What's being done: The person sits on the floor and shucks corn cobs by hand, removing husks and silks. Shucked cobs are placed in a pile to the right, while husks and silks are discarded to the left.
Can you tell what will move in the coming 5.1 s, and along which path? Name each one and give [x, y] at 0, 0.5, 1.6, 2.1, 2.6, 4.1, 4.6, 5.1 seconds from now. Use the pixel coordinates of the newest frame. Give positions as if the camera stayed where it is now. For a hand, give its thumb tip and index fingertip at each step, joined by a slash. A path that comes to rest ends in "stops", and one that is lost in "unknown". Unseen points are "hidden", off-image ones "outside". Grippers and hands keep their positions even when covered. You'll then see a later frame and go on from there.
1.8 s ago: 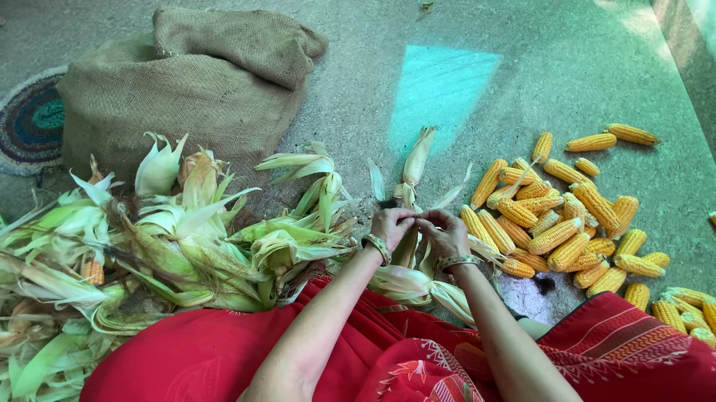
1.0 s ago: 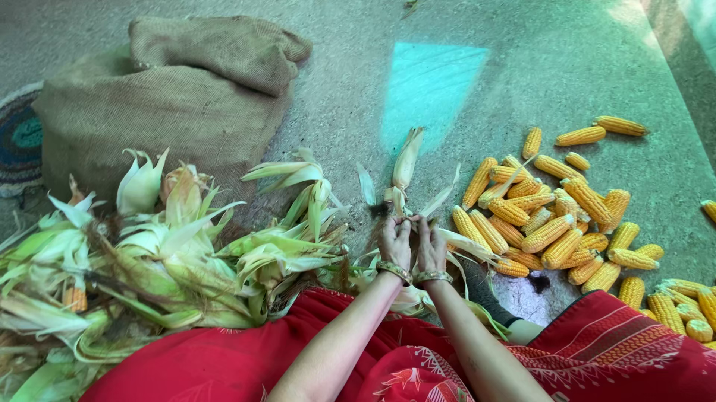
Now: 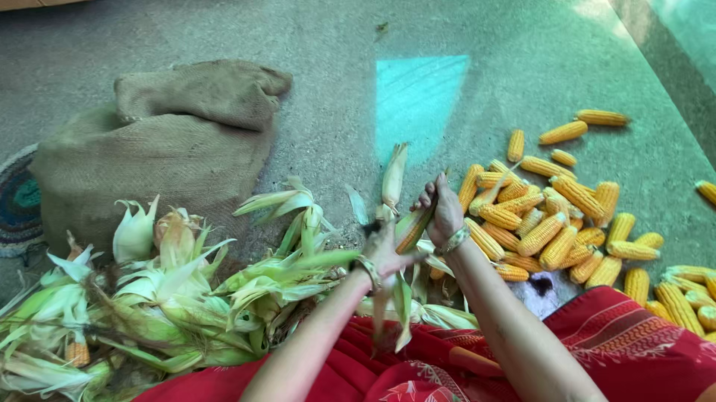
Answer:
short yellow corn cob: [416, 227] [387, 228] [393, 236] [363, 233] [360, 233] [392, 231] [385, 223] [370, 228]
bunch of green corn husks: hidden hidden hidden hidden hidden [380, 285] [391, 277] [398, 292]
left hand: [419, 251]/[391, 220] [406, 246]/[399, 217] [393, 216]/[391, 213] [356, 208]/[364, 213] [304, 216]/[311, 216] [413, 244]/[391, 223] [399, 218]/[383, 204] [347, 195]/[358, 204]
right hand: [443, 172]/[430, 189] [410, 211]/[402, 208] [401, 211]/[400, 210] [368, 232]/[365, 229] [428, 199]/[421, 197] [412, 201]/[404, 218] [378, 248]/[384, 194] [373, 255]/[390, 245]

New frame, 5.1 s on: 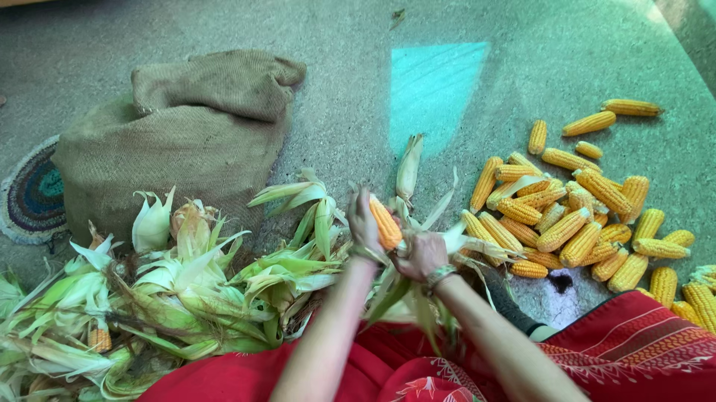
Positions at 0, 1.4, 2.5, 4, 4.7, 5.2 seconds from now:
short yellow corn cob: [385, 223] [547, 193] [636, 245] stops
ear of corn with pale husk: [409, 168] [409, 168] [434, 178] [419, 272] [421, 274] [425, 272]
bunch of green corn husks: [412, 288] [358, 257] stops
left hand: [362, 189]/[372, 199] [538, 185]/[539, 186] [424, 200]/[421, 182] [413, 251]/[416, 239] [424, 260]/[417, 250] [420, 251]/[422, 247]
right hand: [386, 250]/[404, 241] [566, 193]/[561, 190] [462, 184]/[461, 179] [426, 254]/[426, 252] [426, 257]/[424, 252] [427, 256]/[434, 248]

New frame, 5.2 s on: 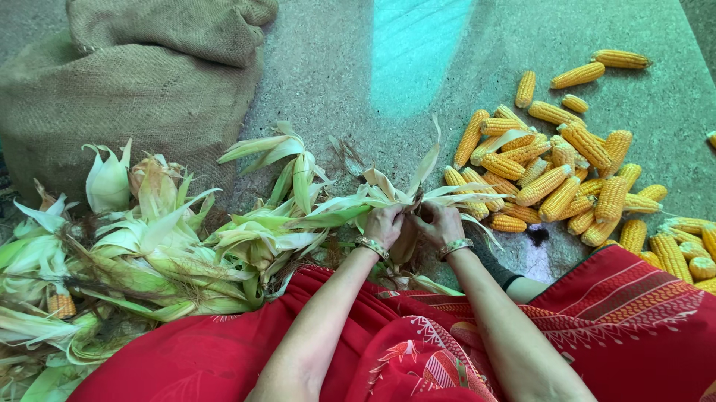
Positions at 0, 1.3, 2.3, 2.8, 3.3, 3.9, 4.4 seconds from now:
ear of corn with pale husk: [407, 234] [394, 236] [470, 168] [434, 178] [419, 177] [411, 179] [409, 207]
left hand: [402, 214]/[404, 210] [389, 201]/[389, 206] [436, 204]/[447, 194] [376, 189]/[376, 154] [400, 189]/[402, 157] [430, 176]/[420, 164] [315, 121]/[318, 125]
right hand: [410, 218]/[417, 210] [402, 230]/[403, 217] [499, 122]/[497, 127] [487, 122]/[471, 138] [440, 149]/[456, 160] [446, 152]/[426, 173] [443, 179]/[434, 193]

